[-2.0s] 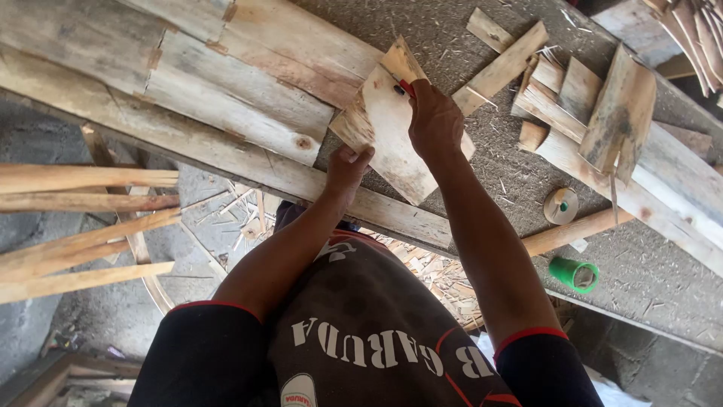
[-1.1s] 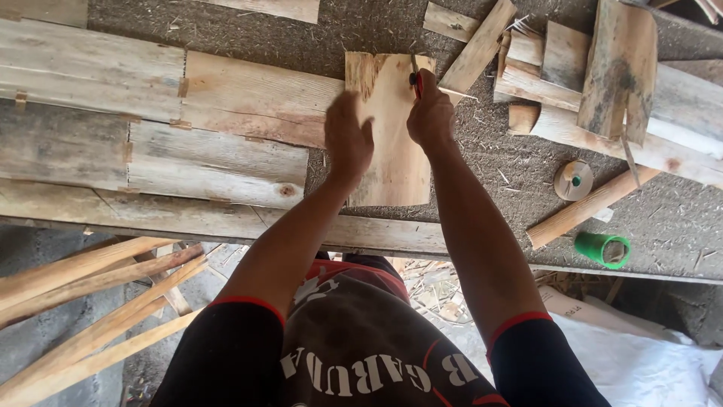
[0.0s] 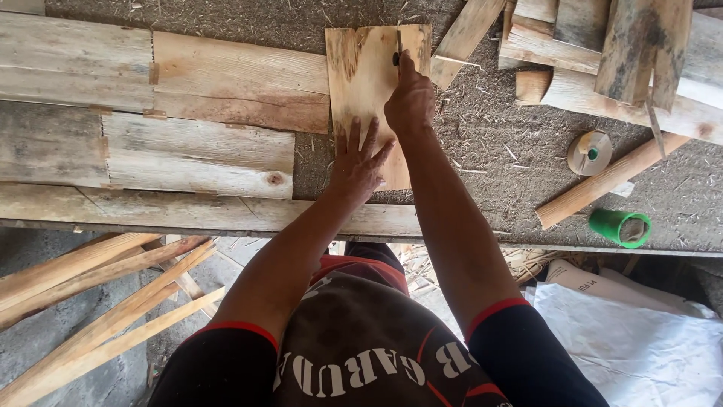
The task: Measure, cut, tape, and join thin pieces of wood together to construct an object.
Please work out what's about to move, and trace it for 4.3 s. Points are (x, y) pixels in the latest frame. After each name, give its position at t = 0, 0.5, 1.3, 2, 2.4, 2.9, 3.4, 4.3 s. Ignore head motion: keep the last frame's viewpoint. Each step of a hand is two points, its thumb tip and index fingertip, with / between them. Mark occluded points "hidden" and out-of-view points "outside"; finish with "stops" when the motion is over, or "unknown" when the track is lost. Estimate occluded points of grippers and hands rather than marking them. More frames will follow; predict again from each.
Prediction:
red utility knife: (400, 59) (399, 65) (403, 87) (404, 104) (404, 116) (404, 129) (405, 139) (407, 165)
right hand: (403, 92)/(406, 55) (403, 104)/(406, 59) (404, 125)/(411, 80) (404, 139)/(409, 99) (414, 153)/(411, 110) (410, 155)/(411, 123) (412, 164)/(413, 134) (413, 190)/(413, 162)

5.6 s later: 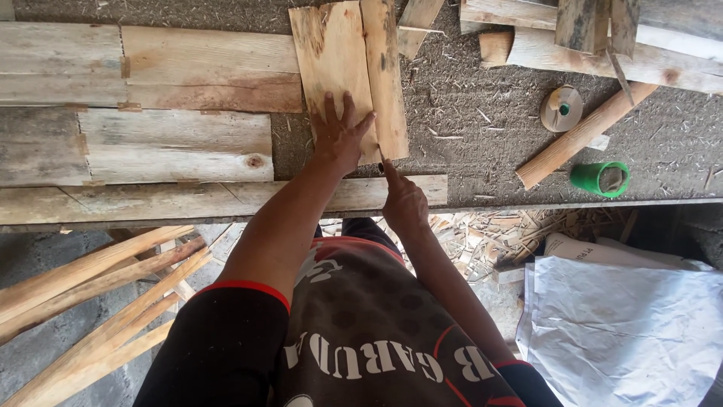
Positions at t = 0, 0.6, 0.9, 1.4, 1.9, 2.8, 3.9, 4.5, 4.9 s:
wide pale wood veneer sheet: (336, 84) (335, 83) (339, 79) (339, 80) (357, 78) (356, 77) (370, 69) (385, 124) (358, 146)
narrow wood veneer strip: hidden (386, 77) (386, 77) (392, 74) (438, 66) (501, 26) (504, 3) stops
red utility knife: (385, 167) (389, 181) (422, 158) (431, 136) (500, 121) (501, 112) (466, 97) stops
left hand: (349, 153)/(374, 110) (351, 152)/(373, 109) (361, 152)/(354, 100) (360, 151)/(355, 99) (358, 145)/(356, 107) (340, 127)/(341, 100) (341, 200)/(329, 182) (314, 168)/(311, 156) (282, 170)/(274, 151)
right hand: (393, 189)/(387, 160) (400, 204)/(390, 177) (413, 172)/(423, 150) (412, 146)/(420, 143) (479, 127)/(489, 122) (479, 121)/(482, 123) (396, 107)/(398, 106) (387, 163)/(383, 157) (435, 155)/(431, 150)

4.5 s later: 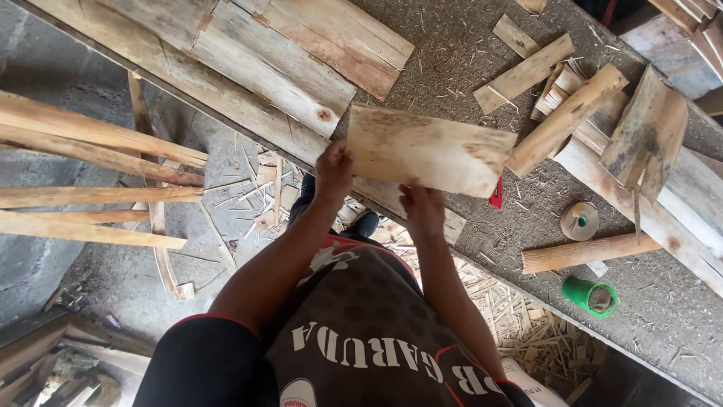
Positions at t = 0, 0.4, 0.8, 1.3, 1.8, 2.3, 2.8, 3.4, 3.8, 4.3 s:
wide pale wood veneer sheet: (427, 150) (395, 157) (410, 150) (405, 144) (401, 142) stops
left hand: (352, 153)/(354, 143) (326, 140)/(328, 123) (315, 136)/(318, 123) (318, 150)/(321, 131) stops
right hand: (412, 180)/(411, 175) (451, 200)/(449, 195) (456, 194)/(456, 195) (452, 182)/(452, 183) (446, 179)/(451, 184) (440, 179)/(452, 180) (448, 179)/(453, 180) stops

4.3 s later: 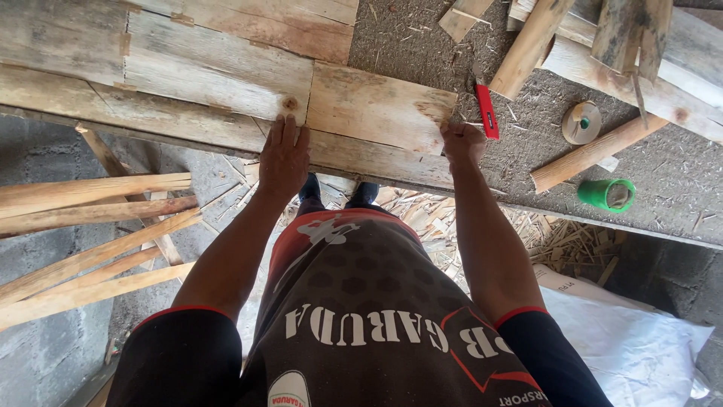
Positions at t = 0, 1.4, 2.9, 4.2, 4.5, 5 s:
wide pale wood veneer sheet: (380, 109) (382, 107) (380, 111) (375, 114) (371, 113) (364, 113)
red utility knife: (486, 109) (486, 109) (486, 109) (486, 109) (486, 109) (470, 106)
left hand: (310, 151)/(304, 126) (310, 149)/(306, 125) (304, 151)/(310, 119) (343, 164)/(333, 132) (337, 150)/(331, 135) (354, 143)/(333, 111)
right hand: (443, 127)/(447, 129) (446, 127)/(450, 131) (370, 117)/(380, 85) (336, 114)/(345, 76) (380, 130)/(371, 95) (465, 126)/(477, 110)

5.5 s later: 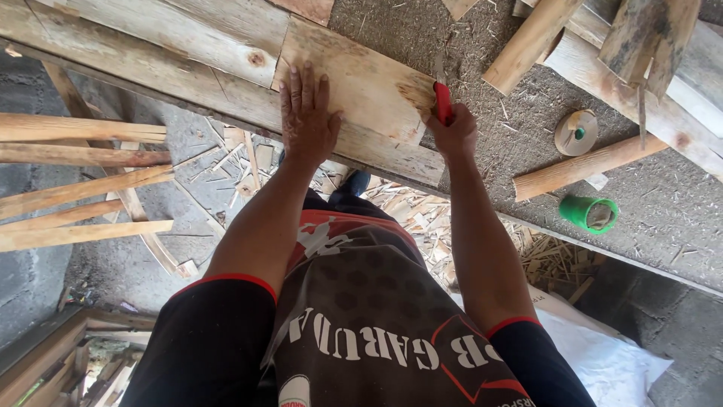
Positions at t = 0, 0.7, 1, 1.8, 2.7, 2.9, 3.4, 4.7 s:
red utility knife: (443, 102) (438, 139) (438, 141) (421, 135) (404, 139) (402, 138) (405, 140) (418, 145)
right hand: (425, 116)/(443, 119) (425, 155)/(442, 148) (426, 157)/(444, 152) (418, 145)/(426, 127) (415, 141)/(417, 140) (418, 142)/(418, 141) (427, 158)/(420, 142) (439, 156)/(432, 147)

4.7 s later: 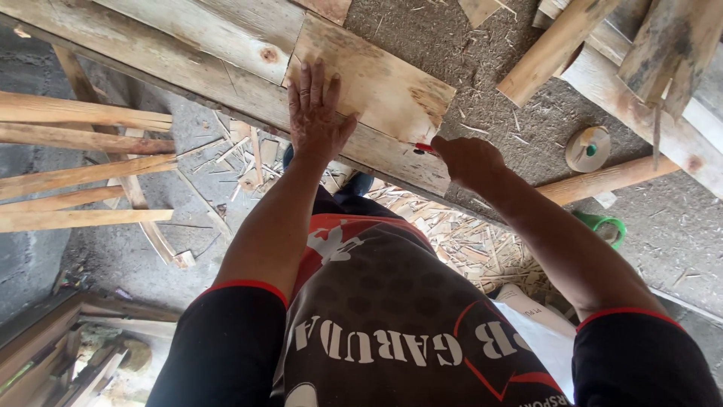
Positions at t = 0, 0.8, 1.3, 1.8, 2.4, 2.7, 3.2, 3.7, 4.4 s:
red utility knife: (425, 148) (439, 155) (467, 152) (413, 140) (416, 141) (423, 147) (438, 153) (474, 161) (507, 138)
right hand: (445, 161)/(439, 152) (461, 162)/(452, 155) (479, 165)/(475, 158) (421, 148)/(431, 146) (435, 156)/(431, 146) (442, 155)/(441, 149) (451, 167)/(450, 157) (490, 172)/(483, 166) (448, 143)/(452, 142)

